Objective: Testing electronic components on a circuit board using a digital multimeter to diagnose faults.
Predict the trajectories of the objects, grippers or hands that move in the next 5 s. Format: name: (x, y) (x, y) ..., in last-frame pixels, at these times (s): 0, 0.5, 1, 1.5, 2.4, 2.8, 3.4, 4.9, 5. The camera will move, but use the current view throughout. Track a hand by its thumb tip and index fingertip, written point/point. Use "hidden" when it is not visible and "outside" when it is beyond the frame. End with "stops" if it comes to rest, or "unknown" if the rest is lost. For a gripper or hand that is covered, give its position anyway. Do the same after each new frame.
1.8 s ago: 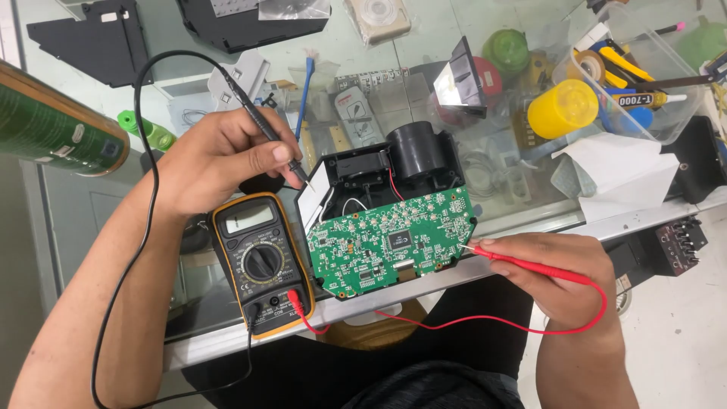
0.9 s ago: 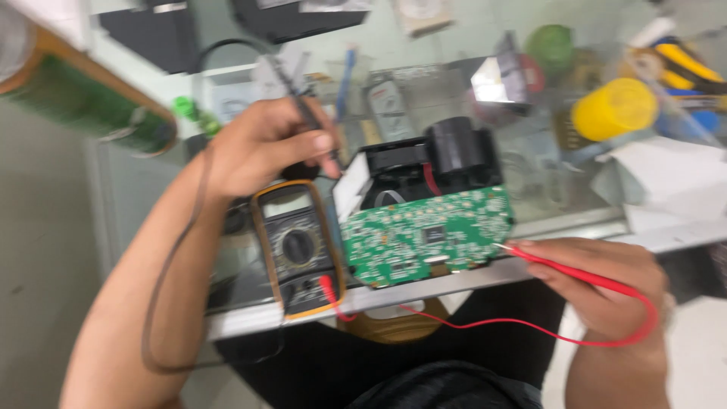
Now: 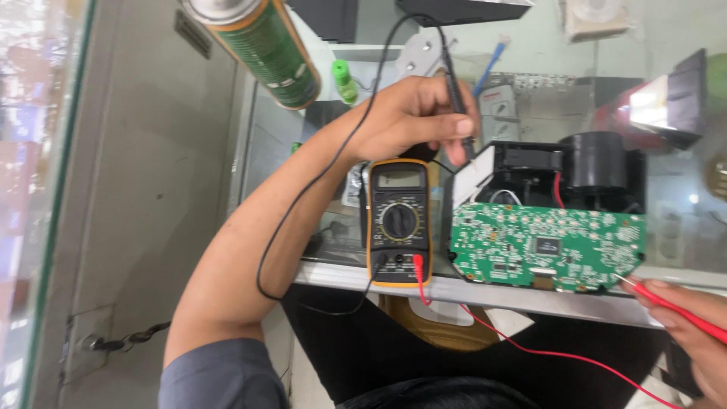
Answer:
red multimeter probe: (679, 311) (702, 332) (698, 331) (698, 328) (674, 314) (675, 312) (681, 321) stops
right hand: (665, 317)/(651, 286) (648, 312)/(646, 289) (646, 314)/(644, 290) (645, 312)/(643, 289) (663, 315)/(653, 287) (661, 312)/(650, 283) (650, 318)/(668, 298) (639, 317)/(648, 301) (636, 315)/(646, 300)

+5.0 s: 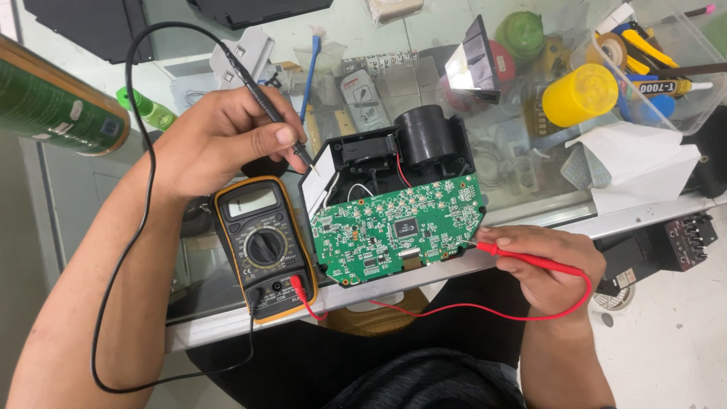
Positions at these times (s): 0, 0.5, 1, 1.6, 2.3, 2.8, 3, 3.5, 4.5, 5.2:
red multimeter probe: (525, 258) (526, 256) (525, 257) (525, 257) (527, 256) (525, 255) (525, 255) (542, 254) (501, 236) (501, 234)
right hand: (496, 262)/(499, 246) (495, 259)/(501, 243) (496, 259)/(502, 246) (496, 259)/(501, 244) (494, 257)/(500, 243) (496, 258)/(501, 243) (494, 258)/(502, 243) (508, 256)/(515, 236) (473, 245)/(472, 227) (472, 244)/(474, 226)

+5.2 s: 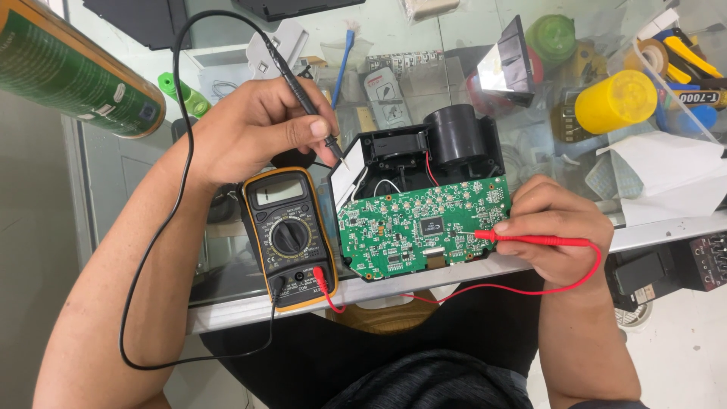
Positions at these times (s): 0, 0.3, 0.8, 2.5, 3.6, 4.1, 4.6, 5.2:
red multimeter probe: (528, 239) (525, 239) (526, 238) hidden (537, 41) (532, 47) stops
black multimeter probe: (310, 108) (309, 107) (309, 107) (307, 108) (269, 86) (259, 91) (289, 96) (322, 114)
left hand: (328, 127)/(331, 139) (328, 126)/(330, 137) (327, 126)/(332, 137) (326, 130)/(329, 138) (304, 85)/(314, 77) (286, 90)/(296, 74) (344, 154)/(320, 104) (355, 175)/(346, 113)
right hand: (497, 247)/(500, 229) (495, 247)/(495, 230) (494, 246)/(497, 228) outside/(598, 10) (516, 48)/(506, 35) unknown

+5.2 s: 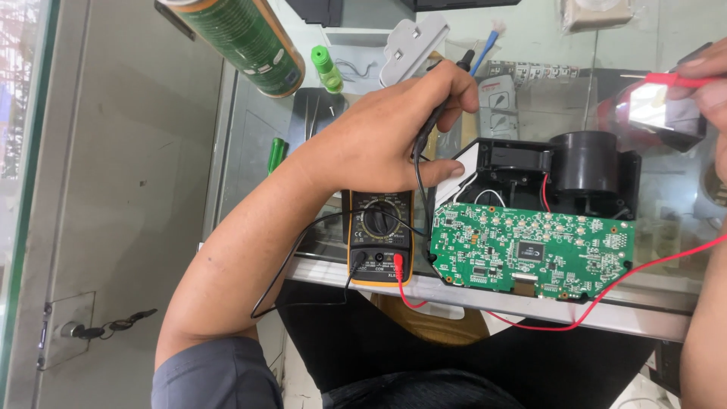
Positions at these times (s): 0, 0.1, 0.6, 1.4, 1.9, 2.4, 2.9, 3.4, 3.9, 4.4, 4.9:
red multimeter probe: (693, 82) (693, 80) (691, 69) (722, 77) outside (681, 190) (594, 239) (589, 261) (559, 256) (561, 263) (564, 263)
black multimeter probe: (440, 108) (436, 106) (362, 77) (456, 320) (366, 290) (284, 223) (322, 249) (319, 267) (360, 292) (412, 318) (413, 314)
left hand: (453, 174)/(464, 112) (452, 169)/(462, 109) (402, 68)/(440, 47) (476, 318)/(487, 317) (395, 293)/(409, 265) (305, 206)/(331, 186) (329, 234)/(355, 220) (339, 250)/(347, 241) (384, 279)/(382, 267) (432, 290)/(427, 283) (429, 289)/(422, 277)

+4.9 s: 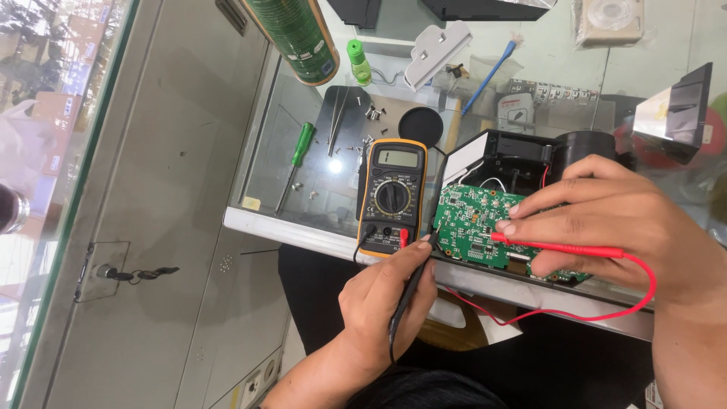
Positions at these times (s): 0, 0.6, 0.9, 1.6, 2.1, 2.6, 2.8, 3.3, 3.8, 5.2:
red multimeter probe: (554, 247) (553, 243) (554, 241) (679, 197) (678, 192) (721, 206) (716, 214) (707, 212) (701, 213) (726, 219)
right hand: (530, 273)/(509, 237) (534, 272)/(508, 238) (531, 269)/(511, 239) (652, 222)/(629, 204) (647, 212)/(624, 197) (679, 216)/(665, 222) (677, 225)/(657, 233) (669, 224)/(652, 232) (672, 226)/(647, 230) (686, 227)/(668, 232)

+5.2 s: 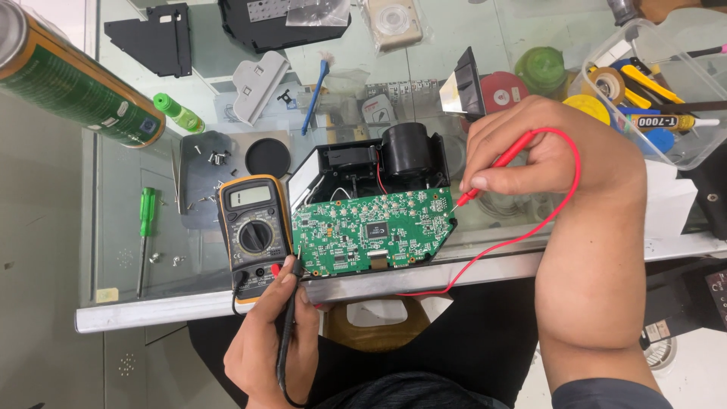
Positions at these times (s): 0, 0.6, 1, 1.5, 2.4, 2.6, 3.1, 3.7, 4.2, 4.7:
red multimeter probe: (495, 168) (489, 166) (487, 168) (484, 168) (492, 180) (505, 215) (512, 254) (495, 252) stops
right hand: (473, 183)/(467, 191) (467, 181)/(461, 188) (466, 185)/(459, 193) (464, 184)/(459, 191) (472, 196)/(457, 200) (481, 231)/(467, 213) (487, 250)/(492, 228) (473, 254)/(470, 234) (470, 251)/(467, 237) (469, 253)/(466, 239)

